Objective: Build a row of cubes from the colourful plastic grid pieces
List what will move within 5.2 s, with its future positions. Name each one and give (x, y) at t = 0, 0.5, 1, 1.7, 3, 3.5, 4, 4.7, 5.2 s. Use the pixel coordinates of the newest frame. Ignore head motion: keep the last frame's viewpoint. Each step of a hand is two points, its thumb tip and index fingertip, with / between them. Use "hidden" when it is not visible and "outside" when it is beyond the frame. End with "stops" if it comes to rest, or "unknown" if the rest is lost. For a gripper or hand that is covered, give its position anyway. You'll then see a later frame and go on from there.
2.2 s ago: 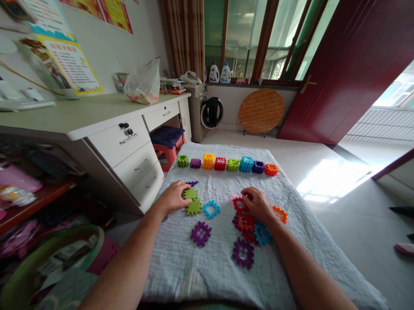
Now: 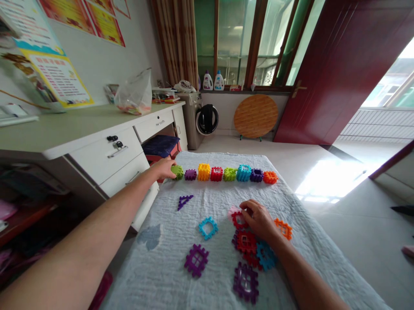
purple square grid tile: (235, 240) (235, 240) (235, 240) (235, 240) (249, 224) (237, 212) (218, 211) (218, 211) (216, 209)
red open frame tile: (239, 220) (239, 220) (239, 220) (239, 220) hidden hidden (216, 196) (230, 213) (239, 214)
red window-pattern tile: (246, 241) (246, 241) (246, 241) (246, 241) (255, 204) (254, 208) (252, 208) (257, 206) hidden
left hand: (175, 176)/(176, 166) (174, 176)/(176, 166) (174, 175)/(178, 166) (180, 174)/(182, 157) (239, 229)/(248, 221) (232, 209)/(237, 210) (205, 203)/(214, 199) (220, 206)/(229, 193) (219, 217)/(220, 202)
right hand: (245, 212)/(240, 210) (245, 212)/(240, 210) (245, 212)/(240, 210) (247, 205)/(245, 202) (253, 206)/(249, 196) (255, 204)/(250, 196) (249, 208)/(244, 203) (236, 222)/(231, 215) (243, 213)/(241, 214)

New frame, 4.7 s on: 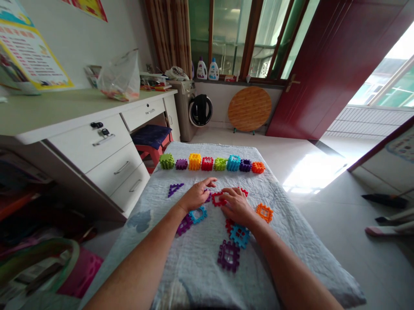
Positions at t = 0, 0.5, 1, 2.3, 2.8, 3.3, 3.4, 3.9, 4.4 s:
purple window-pattern tile: (184, 225) (184, 225) (184, 225) (194, 193) (198, 192) (196, 193) (192, 186) (183, 161) (184, 161)
purple square grid tile: (208, 197) (205, 194) (205, 196) (196, 197) hidden hidden hidden hidden hidden
red open frame tile: (219, 199) (227, 200) stops
left hand: (209, 192)/(218, 181) (208, 202)/(209, 189) (203, 203)/(208, 189) (189, 199)/(199, 183) (196, 200)/(197, 192) (195, 200)/(196, 191) (190, 193)/(193, 184) (181, 166)/(183, 159) (179, 167)/(182, 162)
right hand: (224, 206)/(219, 200) (230, 199)/(228, 200) (226, 204)/(224, 197) stops

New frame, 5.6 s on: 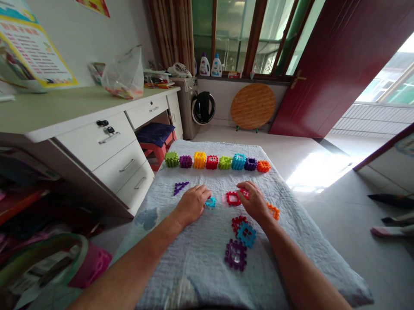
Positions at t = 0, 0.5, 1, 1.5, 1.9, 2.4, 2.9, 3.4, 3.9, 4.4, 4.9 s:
light blue window-pattern tile: (246, 234) (246, 234) (247, 234) (210, 202) (206, 202) (235, 165) (241, 154) stops
red window-pattern tile: (244, 194) (244, 194) (244, 194) (244, 194) (244, 194) (244, 194) (244, 194) (244, 194) (244, 194) (233, 198) (246, 194)
left hand: (203, 203)/(210, 202) (193, 199)/(202, 192) stops
right hand: (239, 192)/(236, 189) (242, 215)/(241, 211) (251, 247)/(243, 226) (211, 211)/(208, 197) (203, 214)/(208, 199) (236, 174)/(231, 161) (243, 159)/(239, 150) (240, 161)/(236, 153) (247, 185)/(243, 174) (233, 204)/(230, 198) (247, 199)/(243, 192)

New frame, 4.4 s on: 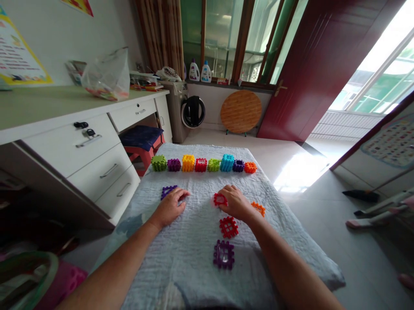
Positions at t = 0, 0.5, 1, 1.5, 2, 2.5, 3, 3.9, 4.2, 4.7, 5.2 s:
red window-pattern tile: (221, 199) (234, 195) (236, 189) (235, 191) (220, 198) (219, 200) stops
red window-pattern tile: (228, 227) (228, 227) (228, 227) (228, 227) (228, 227) (229, 228) (237, 192) (229, 191) (220, 197) stops
right hand: (221, 205)/(219, 200) (234, 200)/(231, 193) (236, 192)/(236, 183) (234, 196)/(233, 183) (218, 206)/(216, 190) (231, 233)/(230, 223) (238, 193)/(240, 194) (228, 198)/(227, 187) (217, 207)/(218, 194) (216, 208)/(220, 196) (217, 209)/(221, 197)

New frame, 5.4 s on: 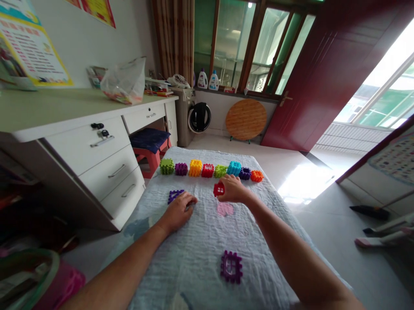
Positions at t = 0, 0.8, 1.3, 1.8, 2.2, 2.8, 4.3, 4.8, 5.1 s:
purple square tile with clear centre: (231, 266) (231, 266) (231, 266) (230, 247) (226, 215) (218, 214) (184, 166) stops
red window-pattern tile: (219, 189) (208, 166) stops
left hand: (191, 208)/(198, 204) (190, 209)/(197, 204) (191, 209)/(197, 205) (192, 208)/(198, 204) (192, 208)/(198, 204) (214, 224)/(218, 205) (179, 170)/(186, 162) (184, 193)/(189, 185) (174, 198)/(180, 195)
right hand: (218, 198)/(220, 187) (207, 171)/(209, 160) (233, 214)/(229, 205) (235, 263)/(225, 240) (233, 212)/(233, 212) (222, 224)/(220, 206) (230, 220)/(223, 211) (239, 212)/(233, 205) (236, 214)/(230, 208)

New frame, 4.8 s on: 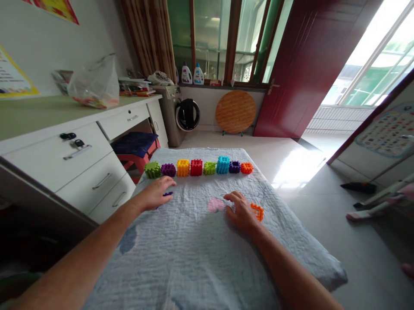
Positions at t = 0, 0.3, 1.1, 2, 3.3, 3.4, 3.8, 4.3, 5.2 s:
orange square grid tile: (257, 212) (257, 212) (248, 202) (249, 182) (243, 165) stops
dark purple triangle tile: (167, 194) (165, 197) (226, 254) (210, 207) (211, 202) (210, 197) (220, 197) (227, 183) hidden
left hand: (171, 195)/(176, 187) (161, 202)/(168, 198) (209, 220)/(216, 213) (202, 211)/(209, 193) (194, 202)/(198, 191) (194, 203)/(199, 192) (196, 204)/(201, 194) (196, 204)/(201, 194) (197, 206)/(203, 196)
right hand: (229, 208)/(222, 201) (226, 209)/(220, 204) (249, 204)/(248, 208) (250, 189)/(246, 179) (212, 209)/(210, 205) (215, 200)/(213, 203) (223, 194)/(224, 186) (228, 188)/(228, 183) (242, 160)/(243, 159)

